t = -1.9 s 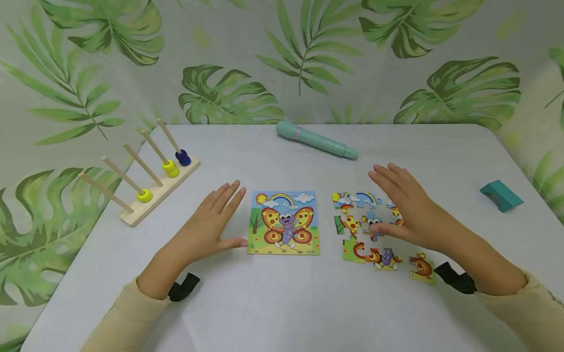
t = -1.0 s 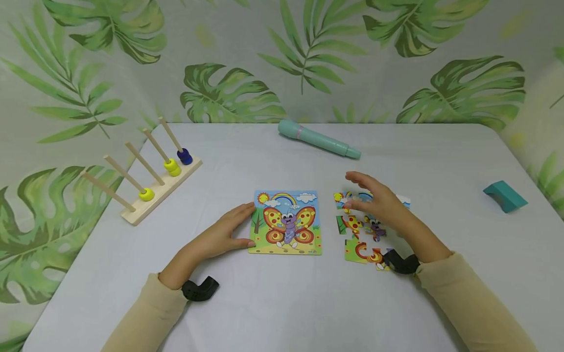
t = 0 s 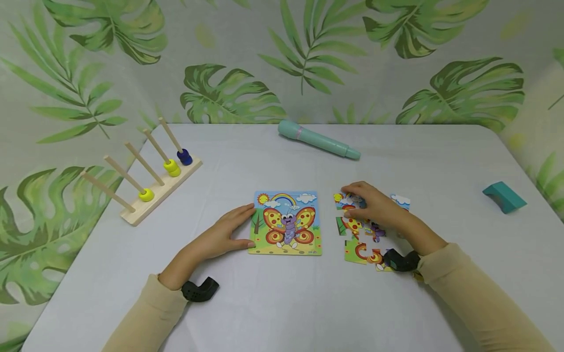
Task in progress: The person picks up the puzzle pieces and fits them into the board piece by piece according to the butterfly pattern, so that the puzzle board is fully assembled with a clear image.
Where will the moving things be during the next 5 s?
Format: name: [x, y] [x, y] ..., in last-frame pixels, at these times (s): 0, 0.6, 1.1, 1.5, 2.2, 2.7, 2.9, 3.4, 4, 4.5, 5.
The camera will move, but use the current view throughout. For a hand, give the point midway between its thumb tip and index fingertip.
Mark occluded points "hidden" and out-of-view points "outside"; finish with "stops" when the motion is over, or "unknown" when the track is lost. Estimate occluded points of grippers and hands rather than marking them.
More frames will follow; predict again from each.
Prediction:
sun puzzle piece: [345, 200] [346, 197] [323, 190] [275, 196] [268, 203] stops
right hand: [344, 201] [344, 199] [321, 191] [277, 195] [271, 207] [271, 205] [270, 205] [272, 203] [272, 201] [281, 192] [341, 184]

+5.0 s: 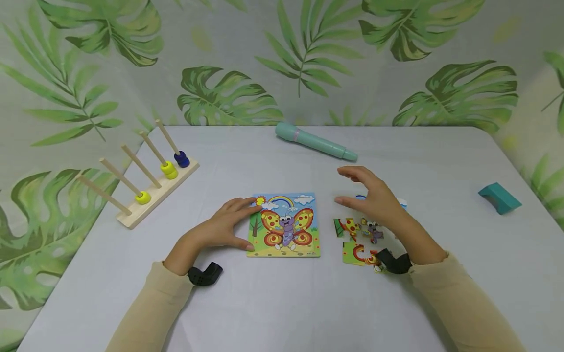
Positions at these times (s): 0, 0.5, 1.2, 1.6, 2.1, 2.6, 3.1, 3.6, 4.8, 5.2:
rainbow puzzle piece: [362, 198] [362, 198] [364, 201] [365, 202] [366, 192] [329, 190] [279, 192] [278, 204] stops
right hand: [339, 186] [357, 190] [360, 200] [360, 201] [362, 190] [325, 191] [277, 191] [280, 203] [283, 202] [287, 202]

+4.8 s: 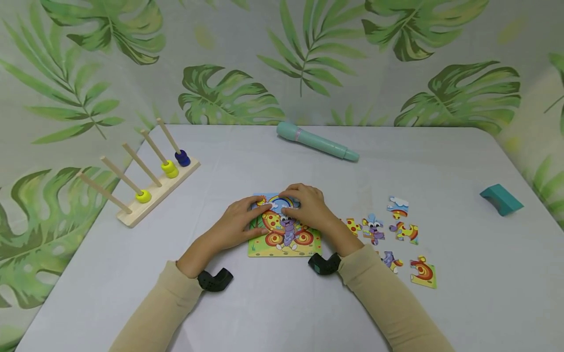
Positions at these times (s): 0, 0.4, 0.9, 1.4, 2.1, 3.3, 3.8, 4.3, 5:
cloud puzzle piece: [398, 206] [398, 206] [398, 206] [398, 206] [398, 206] [399, 206] [398, 206] [402, 197] [340, 195]
right hand: [284, 202] [287, 202] [288, 203] [290, 197] [379, 190] [397, 206] [396, 206] [399, 196] [339, 197]

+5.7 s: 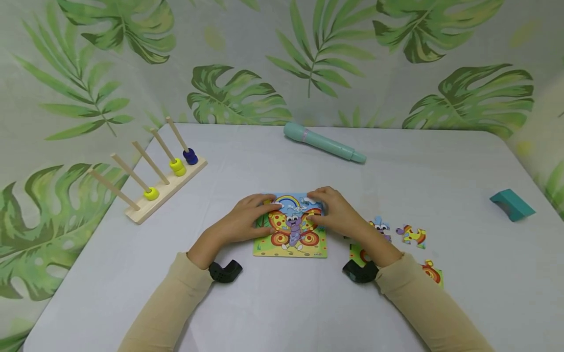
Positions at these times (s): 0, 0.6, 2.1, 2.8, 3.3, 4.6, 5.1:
tree and wing puzzle piece: [354, 229] [354, 229] [354, 229] [354, 229] [354, 229] [355, 227] [345, 219]
left hand: [282, 217] [296, 219] [277, 216] [269, 226] unknown
right hand: [310, 205] [307, 206] [310, 206] [312, 198] [345, 206] [347, 227] [335, 219]

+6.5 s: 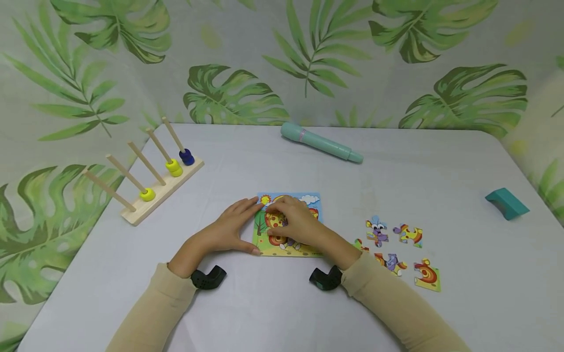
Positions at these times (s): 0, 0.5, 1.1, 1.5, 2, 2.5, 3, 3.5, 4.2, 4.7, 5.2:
right hand: [270, 222] [276, 223] [277, 220] [278, 214] [280, 212] [287, 211] [332, 201] [372, 220] [379, 227] [381, 230] [378, 222]

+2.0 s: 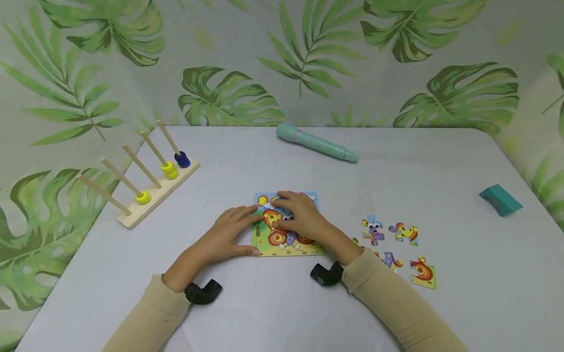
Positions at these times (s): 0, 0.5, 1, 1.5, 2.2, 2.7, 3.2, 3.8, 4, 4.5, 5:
butterfly face puzzle piece: [373, 231] [373, 231] [373, 231] [373, 231] [373, 231] [375, 232] [371, 224] [305, 226] [297, 222] stops
right hand: [276, 213] [283, 211] [327, 201] [367, 219] [375, 226] [376, 228] [373, 220] [312, 219] [301, 216] stops

